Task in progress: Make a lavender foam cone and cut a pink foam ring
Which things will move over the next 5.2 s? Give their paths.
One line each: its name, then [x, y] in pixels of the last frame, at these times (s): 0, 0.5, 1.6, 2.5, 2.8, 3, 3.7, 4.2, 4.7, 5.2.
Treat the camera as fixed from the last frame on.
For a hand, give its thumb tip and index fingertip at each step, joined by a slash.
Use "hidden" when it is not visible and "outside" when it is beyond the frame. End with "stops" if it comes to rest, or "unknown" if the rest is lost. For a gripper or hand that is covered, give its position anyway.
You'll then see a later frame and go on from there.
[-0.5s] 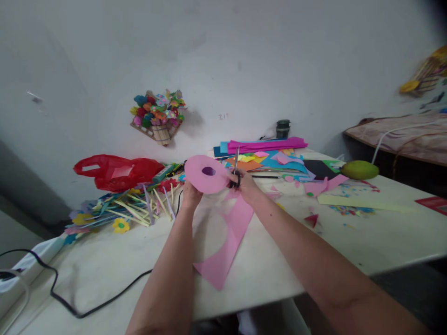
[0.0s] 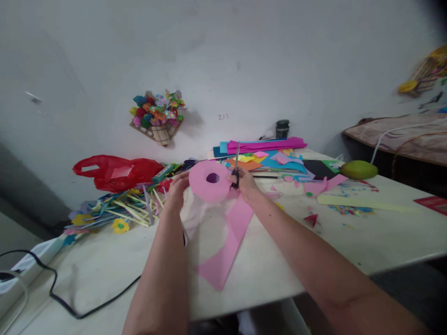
pink foam ring with lavender cone: [211, 181] [207, 189] [196, 170] [194, 167] [196, 167] [196, 167] [194, 168] [198, 167] stops
black-handled scissors: [236, 173] [230, 177] [223, 182] [219, 184] [220, 183] [220, 183] [222, 183] [225, 181] stops
left hand: [189, 176]/[192, 173] [200, 179]/[192, 183] [186, 169]/[183, 173] [184, 172]/[184, 177] [186, 171]/[185, 177] [187, 171]/[186, 176] [184, 171]/[183, 177] [188, 171]/[187, 177] stops
right hand: [226, 174]/[232, 171] [220, 182]/[226, 174] [217, 183]/[220, 186] [211, 182]/[215, 186] [213, 180]/[216, 185] [213, 181]/[216, 184] [215, 184]/[217, 186] [215, 182]/[220, 183] stops

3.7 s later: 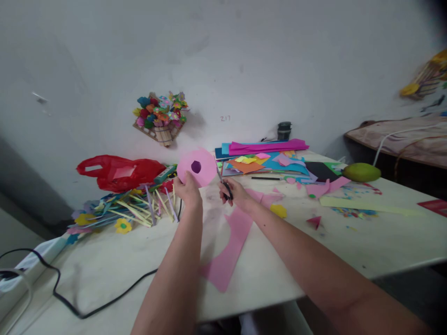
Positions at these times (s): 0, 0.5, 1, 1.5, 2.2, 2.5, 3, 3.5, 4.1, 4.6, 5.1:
pink foam ring with lavender cone: [197, 168] [201, 168] [201, 168] [201, 169] [203, 169] [203, 169] [203, 170] [205, 171] stops
black-handled scissors: [225, 184] [228, 182] [227, 182] [228, 181] [230, 180] stops
left hand: [187, 172]/[186, 177] [191, 172]/[190, 178] [190, 172]/[189, 178] [191, 171]/[190, 176] [193, 171]/[191, 179] [193, 171]/[192, 176] [193, 171]/[191, 178] [196, 172]/[194, 176] stops

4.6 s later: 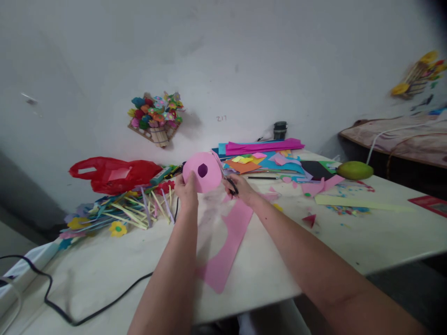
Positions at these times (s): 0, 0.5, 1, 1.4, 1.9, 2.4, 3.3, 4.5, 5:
right hand: [219, 182]/[225, 183] [219, 182]/[225, 182] [219, 181]/[225, 182] [219, 182]/[224, 182] [219, 179]/[225, 182] [231, 170]/[230, 180] [223, 179]/[228, 185] stops

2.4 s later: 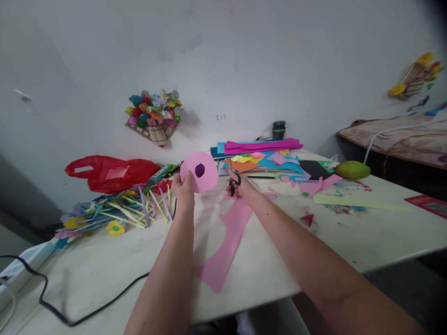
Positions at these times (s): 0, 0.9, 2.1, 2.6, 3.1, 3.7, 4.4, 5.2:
right hand: [229, 170]/[229, 180] [222, 179]/[226, 184] [222, 177]/[224, 183] [221, 180]/[227, 186] [221, 183]/[226, 184] stops

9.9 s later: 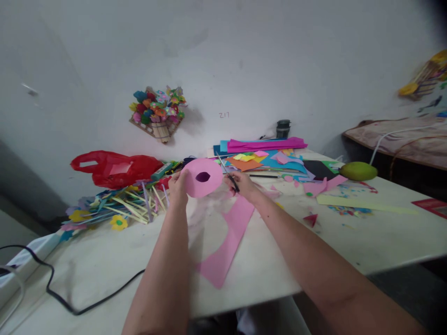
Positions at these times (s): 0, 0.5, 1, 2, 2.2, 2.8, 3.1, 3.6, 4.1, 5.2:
pink foam ring with lavender cone: [202, 177] [201, 165] [204, 165] [204, 158] [204, 157] [198, 156] [202, 158] [206, 159] [210, 161] [219, 164]
black-handled scissors: [229, 177] [239, 176] [253, 175] hidden hidden [257, 181] stops
long pink foam sheet offcut: [232, 241] [232, 241] [232, 241] [228, 237] [227, 227] [275, 157] [300, 165] [297, 161] stops
small pink foam scrap: [273, 194] [273, 194] [273, 194] [273, 194] [273, 194] [273, 194] [273, 194] [266, 197] [287, 187] [309, 185]
small yellow foam disc: [275, 207] [275, 207] [275, 207] [275, 207] [275, 207] [275, 207] [275, 207] [275, 207] hidden [297, 204]
left hand: [188, 170]/[186, 176] [186, 168]/[188, 169] [189, 166]/[193, 168] [188, 160]/[193, 162] [187, 160]/[191, 161] [183, 161]/[186, 160] [187, 162]/[191, 161] [191, 163]/[194, 162] [195, 165]/[198, 164] [203, 165]/[207, 167]
right hand: [222, 180]/[225, 181] [231, 175]/[234, 175] [255, 176]/[257, 175] [244, 200]/[240, 189] [244, 193]/[245, 190] [281, 170]/[282, 164] [282, 166]/[299, 163] [226, 190]/[226, 185] [236, 197]/[233, 197] [260, 185]/[259, 185]

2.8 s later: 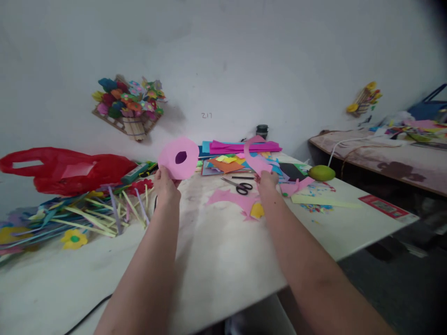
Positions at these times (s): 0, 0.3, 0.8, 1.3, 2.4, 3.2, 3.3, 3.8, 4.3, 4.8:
pink foam ring with lavender cone: [180, 158] [184, 160] [188, 161] [192, 164] [202, 166] [205, 175] [207, 176] [211, 184] [206, 190] [198, 182]
long pink foam sheet offcut: [257, 160] [279, 168] [276, 164] stops
small pink foam scrap: [234, 199] [234, 199] [250, 200] [270, 190] [287, 187] [273, 189] stops
small yellow foam disc: [257, 211] [257, 211] [257, 211] hidden [277, 206] stops
left hand: [162, 163]/[166, 162] [167, 165]/[171, 164] [171, 165]/[174, 164] [175, 167]/[179, 167] [185, 167]/[189, 170] [181, 173]/[182, 170] [183, 176]/[184, 169] [189, 184]/[190, 167] [199, 176]/[191, 183] [187, 172]/[181, 181]
right hand: [262, 173]/[262, 166] [262, 169]/[276, 166] [209, 194]/[209, 188] [219, 200]/[216, 200] [243, 187]/[241, 187] [218, 174]/[216, 175] [220, 174]/[218, 174] [223, 177]/[227, 179] [218, 175]/[221, 179] [249, 183]/[249, 180]

